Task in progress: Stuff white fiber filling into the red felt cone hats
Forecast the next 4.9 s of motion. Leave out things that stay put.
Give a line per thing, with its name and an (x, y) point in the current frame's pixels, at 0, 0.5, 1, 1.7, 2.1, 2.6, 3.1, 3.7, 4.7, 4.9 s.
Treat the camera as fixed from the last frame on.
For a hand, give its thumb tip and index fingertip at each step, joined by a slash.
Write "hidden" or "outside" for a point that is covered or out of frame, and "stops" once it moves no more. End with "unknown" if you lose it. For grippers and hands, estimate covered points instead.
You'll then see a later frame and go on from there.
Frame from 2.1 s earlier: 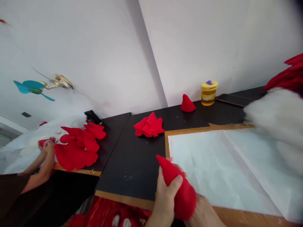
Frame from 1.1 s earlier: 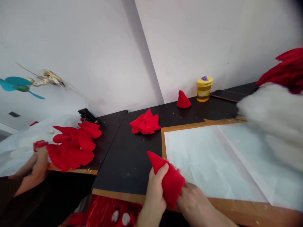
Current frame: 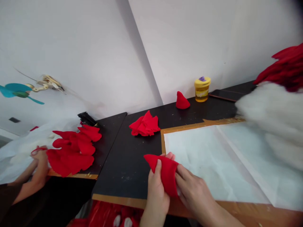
red felt cone hat: (165, 172) (159, 168) (161, 169) (164, 171) (156, 166) (153, 165) (154, 160) (172, 166) (177, 167) (175, 165)
small white fiber tuft: (177, 189) (175, 183) (180, 189) (183, 177) (184, 175) (179, 180) (203, 150) (226, 120) stops
left hand: (160, 158)/(163, 155) (150, 155)/(157, 152) (168, 166)/(164, 161) (173, 170)/(169, 162) (168, 163)/(165, 158) (164, 161)/(163, 158) (152, 154)/(164, 153) (172, 180)/(165, 169) (175, 172)/(173, 164) (181, 170)/(179, 167)
right hand: (181, 182)/(169, 179) (185, 185)/(173, 179) (181, 180)/(174, 185) (179, 175)/(173, 173) (183, 173)/(182, 173) (179, 183)/(172, 183) (211, 152)/(207, 137) (186, 174)/(187, 182) (172, 163)/(179, 162) (175, 150)/(172, 155)

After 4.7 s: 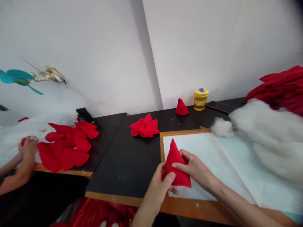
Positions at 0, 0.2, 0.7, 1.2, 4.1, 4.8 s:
red felt cone hat: (177, 166) (175, 165) (175, 174) (177, 164) hidden hidden
red felt cone hat: hidden hidden hidden hidden (148, 127) (182, 159)
left hand: (175, 172)/(171, 165) (180, 170)/(177, 168) (170, 158)/(175, 159) (168, 153)/(170, 150) (136, 156)/(135, 147) (178, 167)/(179, 155)
right hand: (173, 163)/(178, 162) (176, 150)/(172, 156) (177, 149)/(174, 146) (192, 183)/(186, 175) (148, 129)/(149, 130) (210, 122)/(210, 120)

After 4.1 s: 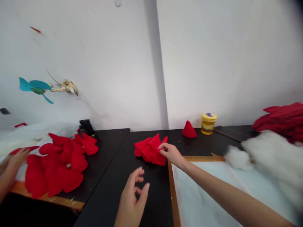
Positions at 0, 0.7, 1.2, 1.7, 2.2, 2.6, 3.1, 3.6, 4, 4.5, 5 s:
red felt cone hat: (157, 148) (200, 195) (196, 186) (196, 186) (196, 186) (196, 186) (200, 192) (198, 193) (214, 196) (212, 191) (235, 206)
small white fiber tuft: (238, 158) (241, 155) (235, 180) (226, 184) (228, 198) (241, 209) (277, 206) (261, 215) (232, 214) (233, 218) hidden
left hand: (146, 186)/(143, 173) (195, 207)/(195, 189) (220, 179)/(216, 184) (227, 183)/(218, 188) (222, 187)/(214, 193) (246, 203)/(235, 211) (203, 211)/(209, 206) (196, 207)/(204, 211) (212, 193)/(215, 197) (222, 201)/(226, 204) outside
right hand: (156, 151)/(157, 151) (225, 149)/(224, 147) (249, 173)/(246, 174) (242, 196)/(225, 174) (274, 196)/(256, 183) (249, 218)/(234, 201) (287, 214)/(283, 211) (260, 215)/(250, 201) (236, 212)/(230, 209) (227, 213)/(217, 207) (232, 226)/outside

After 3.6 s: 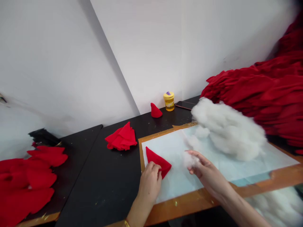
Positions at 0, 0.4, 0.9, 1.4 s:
red felt cone hat: (158, 161) (164, 160) (159, 158) (170, 163)
small white fiber tuft: (190, 160) (172, 169) (173, 172) hidden
left hand: (157, 172)/(163, 172) (164, 159)/(167, 160) (168, 162)/(171, 162) (189, 180)/(194, 184)
right hand: (189, 161)/(187, 154) (175, 166)/(172, 165) (171, 168)/(166, 167) (174, 175)/(174, 179)

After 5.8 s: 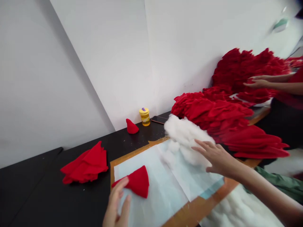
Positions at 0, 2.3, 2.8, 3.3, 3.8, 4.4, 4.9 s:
large white fiber clump: hidden (154, 167) (167, 169) (169, 170) (160, 168) (159, 163) (159, 163)
left hand: (127, 191)/(126, 180) (146, 166)/(151, 163) (158, 168)/(156, 158) (155, 173)/(156, 166) (158, 167)/(156, 162) (146, 164)/(142, 159) (156, 171)/(149, 161)
right hand: (205, 160)/(192, 148) (179, 156)/(172, 151) (169, 165)/(166, 160) unknown

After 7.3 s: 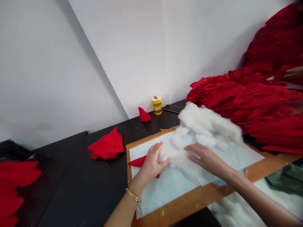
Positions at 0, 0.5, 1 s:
large white fiber clump: (176, 156) (168, 156) (169, 156)
left hand: (164, 162)/(164, 148) (161, 158)/(165, 158) (164, 159)/(165, 156)
right hand: (189, 155)/(185, 151) (175, 157)/(170, 157) (175, 157)/(172, 158)

